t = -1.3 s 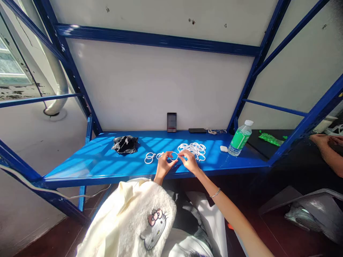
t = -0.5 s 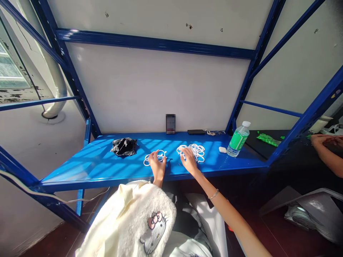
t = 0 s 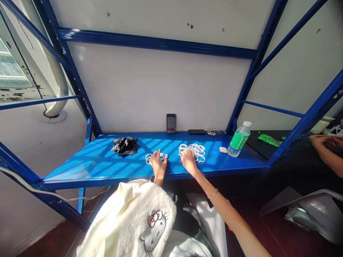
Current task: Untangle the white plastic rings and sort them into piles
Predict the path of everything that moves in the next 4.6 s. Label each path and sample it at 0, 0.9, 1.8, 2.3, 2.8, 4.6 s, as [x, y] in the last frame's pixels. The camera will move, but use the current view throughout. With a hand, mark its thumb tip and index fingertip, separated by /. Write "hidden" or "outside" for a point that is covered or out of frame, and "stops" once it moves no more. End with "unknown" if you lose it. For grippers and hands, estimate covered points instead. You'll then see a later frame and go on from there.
white plastic ring: [182, 153] [175, 155] [173, 158] [173, 158] [174, 158] [159, 155]
left hand: [164, 157]/[160, 150] [177, 161]/[174, 151] [176, 160]/[174, 154] [176, 160]/[174, 154] [177, 160]/[175, 155] [167, 156]/[164, 149]
right hand: [182, 157]/[178, 154] [176, 156]/[174, 155] [177, 156]/[175, 155] [177, 156]/[175, 154] [177, 156]/[176, 155] [179, 145]/[180, 147]

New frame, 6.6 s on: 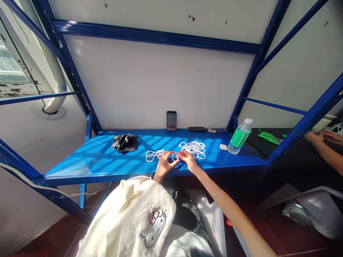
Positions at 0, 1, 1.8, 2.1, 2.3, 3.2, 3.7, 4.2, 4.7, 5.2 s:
white plastic ring: [175, 156] [173, 155] [166, 156] hidden hidden hidden hidden hidden hidden hidden
white plastic ring: hidden hidden hidden [182, 145] [177, 147] [175, 150] [172, 153] [172, 155] [172, 155] [158, 151]
left hand: [178, 159]/[175, 154] [175, 157]/[173, 151] [167, 156]/[169, 154] [167, 156]/[169, 155] [167, 155]/[169, 154] [173, 154]/[170, 147] [174, 156]/[172, 150] [174, 156]/[172, 152] [175, 156]/[172, 153] [162, 149]/[157, 148]
right hand: [178, 154]/[177, 155] [178, 153]/[175, 153] [175, 157]/[170, 156] [180, 145]/[175, 144] [179, 149]/[173, 149] [175, 148]/[174, 148] [174, 151]/[172, 151] [174, 151]/[173, 152] [175, 151]/[173, 152] [172, 161]/[167, 164]

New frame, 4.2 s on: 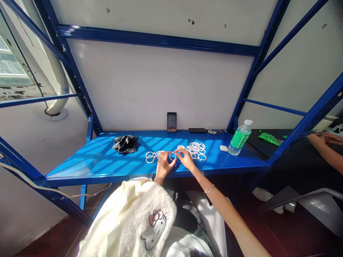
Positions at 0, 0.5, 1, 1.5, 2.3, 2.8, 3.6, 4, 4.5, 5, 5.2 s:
white plastic ring: [173, 156] [173, 156] [159, 153] [160, 153] hidden hidden hidden hidden hidden hidden hidden
white plastic ring: hidden hidden [181, 149] [181, 149] [177, 150] [175, 154] [172, 156] [173, 156] [173, 157] [166, 154] hidden
left hand: [175, 157]/[172, 153] [175, 157]/[172, 154] [163, 150]/[158, 149] [165, 154]/[162, 149] [168, 155]/[168, 150] [174, 157]/[171, 146] [175, 157]/[172, 151] [176, 157]/[173, 152] [177, 158]/[173, 155] [171, 155]/[168, 150] [167, 155]/[167, 149]
right hand: [175, 152]/[173, 154] [175, 152]/[174, 153] [173, 162]/[167, 165] [174, 157]/[170, 155] [179, 153]/[173, 151] [175, 154]/[174, 152] [175, 154]/[174, 154] [177, 153]/[176, 154] [177, 153]/[176, 154] [177, 155]/[175, 151] [176, 157]/[177, 149]

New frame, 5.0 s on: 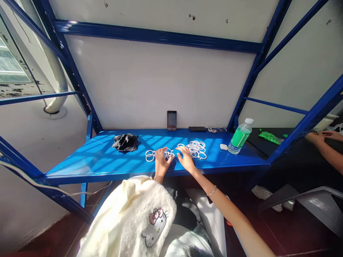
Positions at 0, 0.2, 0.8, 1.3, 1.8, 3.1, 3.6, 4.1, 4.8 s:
white plastic ring: [181, 146] [181, 147] [175, 153] [173, 153] [173, 155] [174, 157] [174, 157] [164, 151] hidden
left hand: [171, 154]/[168, 149] [167, 153]/[167, 147] [169, 154]/[169, 150] [174, 156]/[174, 150] [175, 157]/[176, 151] [177, 157]/[177, 154] [178, 157]/[177, 155] [169, 152]/[168, 147] [169, 153]/[169, 149]
right hand: [178, 153]/[175, 149] [177, 156]/[177, 147] [178, 156]/[171, 153] [176, 154]/[172, 153] [175, 155]/[173, 154] [175, 155]/[175, 156] [175, 155]/[175, 156] [178, 153]/[175, 151] [194, 146]/[193, 147]

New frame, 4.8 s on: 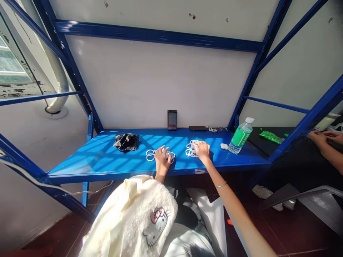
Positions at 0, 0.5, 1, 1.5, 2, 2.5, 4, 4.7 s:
white plastic ring: hidden hidden [179, 150] [171, 153] [172, 155] [173, 155] [170, 152] [161, 151]
left hand: [170, 152]/[169, 148] [176, 156]/[173, 149] [171, 154]/[171, 149] [172, 153]/[173, 149] [173, 154]/[174, 151] [173, 154]/[174, 154] [171, 153]/[171, 155] [165, 156]/[168, 153]
right hand: [194, 145]/[193, 146] [198, 139]/[196, 140] [181, 147]/[181, 149] [174, 157]/[174, 157] [175, 158]/[174, 157] [173, 159]/[172, 149] [178, 154]/[175, 147] [178, 155]/[176, 153]

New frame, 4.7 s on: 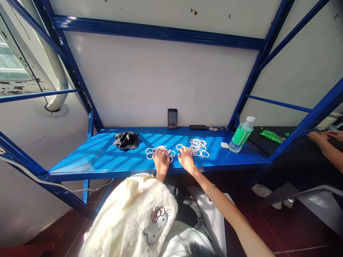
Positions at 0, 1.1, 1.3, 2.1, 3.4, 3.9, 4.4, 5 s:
white plastic ring: [180, 147] [175, 151] [175, 151] [174, 154] [174, 155] [173, 155] [164, 149] hidden
left hand: [165, 155]/[168, 151] [173, 156]/[173, 146] [175, 156]/[174, 147] [177, 155]/[174, 151] [177, 157]/[175, 155] [176, 156]/[174, 153] [170, 153]/[171, 149] [172, 153]/[172, 150]
right hand: [178, 153]/[176, 151] [180, 152]/[176, 148] [180, 153]/[176, 149] [175, 160]/[172, 148] [176, 156]/[172, 157] [175, 155]/[172, 156] [187, 146]/[183, 144] [201, 145]/[200, 147]

